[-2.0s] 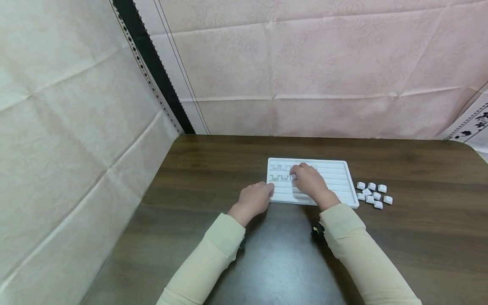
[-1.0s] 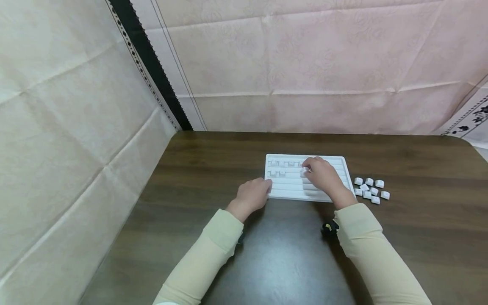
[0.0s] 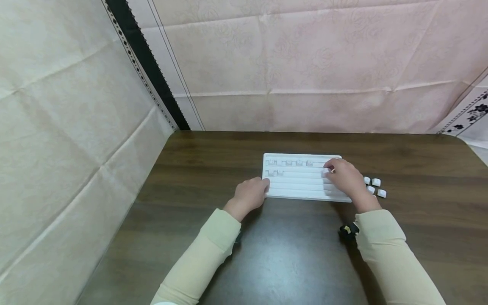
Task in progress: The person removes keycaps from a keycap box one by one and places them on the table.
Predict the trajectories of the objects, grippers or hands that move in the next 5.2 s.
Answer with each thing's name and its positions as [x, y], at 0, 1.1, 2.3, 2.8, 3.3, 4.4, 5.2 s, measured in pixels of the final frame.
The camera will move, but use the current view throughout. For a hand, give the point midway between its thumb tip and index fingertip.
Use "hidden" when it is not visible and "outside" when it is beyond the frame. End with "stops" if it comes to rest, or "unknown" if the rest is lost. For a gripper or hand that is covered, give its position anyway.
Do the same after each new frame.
white keycap: [327, 170] [357, 173] [361, 177] stops
right hand: [323, 170] [354, 173] [361, 172] [348, 169] [328, 166] [300, 170] [283, 170]

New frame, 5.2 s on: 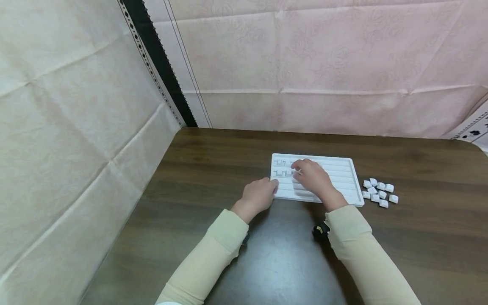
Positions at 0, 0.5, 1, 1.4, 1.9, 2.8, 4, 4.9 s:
white keycap: [289, 173] [289, 173] [289, 172] [294, 172] [311, 167] [327, 170] [354, 172] [366, 175]
right hand: [292, 171] [287, 173] [286, 173] [293, 171] [308, 169] [324, 170] [351, 172] [363, 176]

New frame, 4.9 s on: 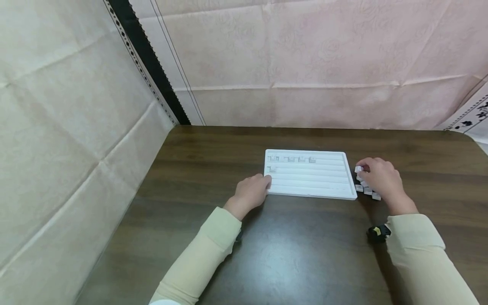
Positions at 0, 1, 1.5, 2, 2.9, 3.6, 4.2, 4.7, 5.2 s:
right hand: [356, 170] [352, 171] [349, 165] [336, 165] [313, 164] [297, 164] [281, 166] [272, 169] [270, 170]

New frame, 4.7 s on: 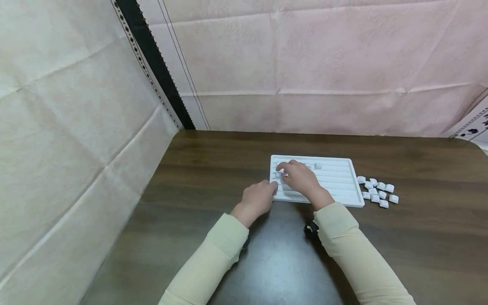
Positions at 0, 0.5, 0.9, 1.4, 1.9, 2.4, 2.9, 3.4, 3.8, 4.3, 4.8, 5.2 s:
white keycap: [278, 175] [279, 174] [282, 173] [291, 169] [306, 168] [314, 169] [324, 167] [335, 170] [345, 170] [359, 171] [363, 179] [362, 181]
right hand: [277, 174] [276, 175] [280, 173] [289, 169] [303, 168] [311, 168] [321, 168] [332, 170] [342, 170] [355, 171] [361, 179] [361, 180]

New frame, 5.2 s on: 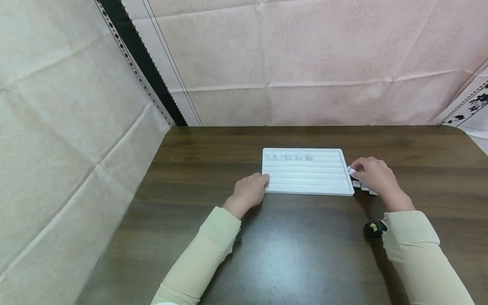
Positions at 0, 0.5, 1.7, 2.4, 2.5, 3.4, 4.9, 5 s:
white keycap: [309, 157] [309, 157] [309, 157] [309, 157] [311, 157] [311, 156] [337, 157] [339, 157]
right hand: [351, 171] [351, 164] [315, 153] [307, 158] [306, 158] [309, 157] [335, 157] [337, 158]

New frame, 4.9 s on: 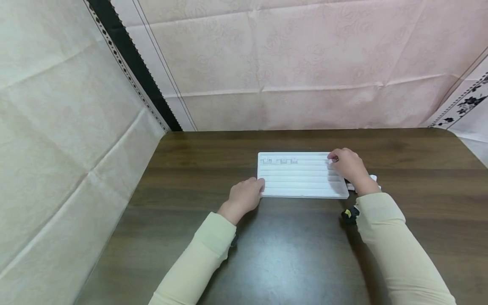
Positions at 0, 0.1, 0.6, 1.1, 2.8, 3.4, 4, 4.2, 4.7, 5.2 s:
white keycap: [331, 160] [333, 160] [344, 163] [352, 165] hidden [354, 169] stops
right hand: [329, 160] [331, 161] [342, 163] [349, 165] [334, 160] [313, 160] [295, 159] [291, 159] stops

